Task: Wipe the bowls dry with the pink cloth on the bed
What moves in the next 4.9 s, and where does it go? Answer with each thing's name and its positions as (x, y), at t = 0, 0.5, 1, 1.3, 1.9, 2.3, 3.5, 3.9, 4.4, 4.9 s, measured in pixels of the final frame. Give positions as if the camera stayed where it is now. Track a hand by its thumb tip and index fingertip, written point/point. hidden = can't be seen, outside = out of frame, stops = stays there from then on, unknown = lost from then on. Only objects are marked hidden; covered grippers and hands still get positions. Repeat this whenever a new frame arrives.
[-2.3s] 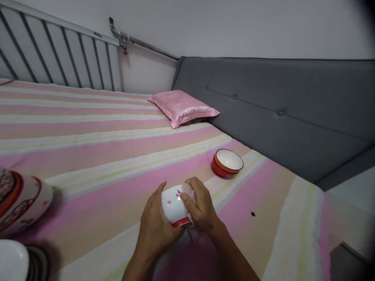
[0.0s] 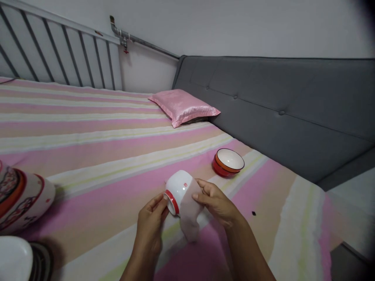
small white bowl with red floral pattern: (179, 192) (167, 198) (155, 198) (158, 198) (160, 195) (168, 193) (177, 197) (167, 198) (166, 196) (168, 193)
pale pink cloth: (190, 211) (181, 198) (169, 193) (168, 190) (172, 191) (181, 211) (195, 216) (184, 213) (181, 210) (185, 212)
left hand: (171, 195)/(168, 193) (156, 188)/(172, 185) (139, 188)/(162, 180) (140, 188)/(160, 180) (148, 191)/(157, 185) (169, 201)/(154, 181) (172, 196)/(172, 187) (160, 189)/(169, 189) (158, 190)/(164, 189) unknown
right hand: (192, 195)/(185, 184) (175, 215)/(167, 216) (174, 224)/(172, 211) (171, 224)/(172, 224) (163, 215)/(174, 218) (173, 201)/(173, 211) (188, 185)/(192, 206) (183, 203)/(176, 199) (177, 208)/(176, 206) (182, 203)/(176, 199)

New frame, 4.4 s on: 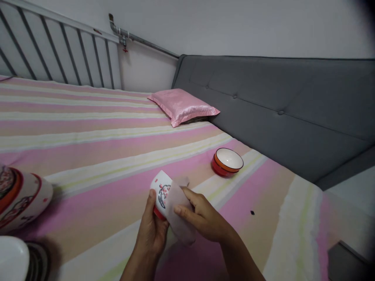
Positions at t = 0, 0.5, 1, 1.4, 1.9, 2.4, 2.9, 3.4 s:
small white bowl with red floral pattern: (164, 195) (167, 192) (173, 196) (174, 196) (170, 192) (162, 198) (161, 194) (171, 192)
pale pink cloth: (179, 209) (183, 212) (192, 207) (191, 213) (184, 210) (180, 195) (177, 196) (183, 199)
right hand: (175, 208)/(174, 206) (180, 202)/(175, 199) (186, 200)/(178, 193) (185, 199)/(180, 196) (175, 208)/(172, 197) (166, 226)/(175, 226) (168, 220)/(177, 220) (176, 204)/(172, 195)

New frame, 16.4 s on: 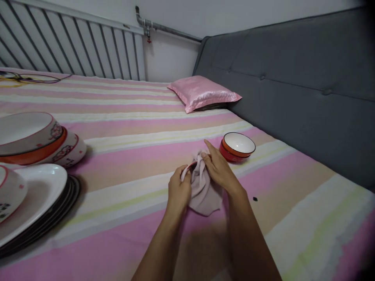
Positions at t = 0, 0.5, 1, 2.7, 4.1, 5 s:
small white bowl with red floral pattern: (195, 176) (193, 177) (197, 190) hidden (201, 194) (182, 171)
pale pink cloth: (204, 186) (202, 186) (199, 195) (192, 169) (194, 170) (189, 161)
right hand: (204, 153)/(204, 138) (196, 168)/(189, 159) (200, 188)/(188, 163) (205, 158)/(203, 151) (204, 174)/(185, 163) (191, 162)/(188, 158)

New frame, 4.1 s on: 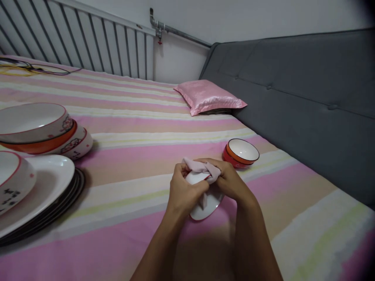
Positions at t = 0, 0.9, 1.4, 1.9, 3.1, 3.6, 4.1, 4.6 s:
small white bowl with red floral pattern: (204, 197) (185, 172) (173, 164) (192, 173) (205, 203) (201, 200) (199, 196) (202, 199)
pale pink cloth: (203, 173) (197, 163) (184, 170) (202, 167) (195, 178) (196, 174) (203, 172) (202, 185)
left hand: (205, 182)/(193, 169) (181, 173)/(167, 162) (168, 170)/(150, 163) (192, 164)/(185, 156) (207, 189)/(206, 181) (202, 189)/(204, 177) (199, 183)/(200, 168) (202, 190)/(204, 175)
right hand: (211, 178)/(193, 165) (198, 165)/(195, 160) (177, 170)/(178, 162) (205, 169)/(199, 165) (203, 178)/(186, 173) (206, 179)/(188, 171) (204, 179)/(196, 151) (213, 182)/(195, 173)

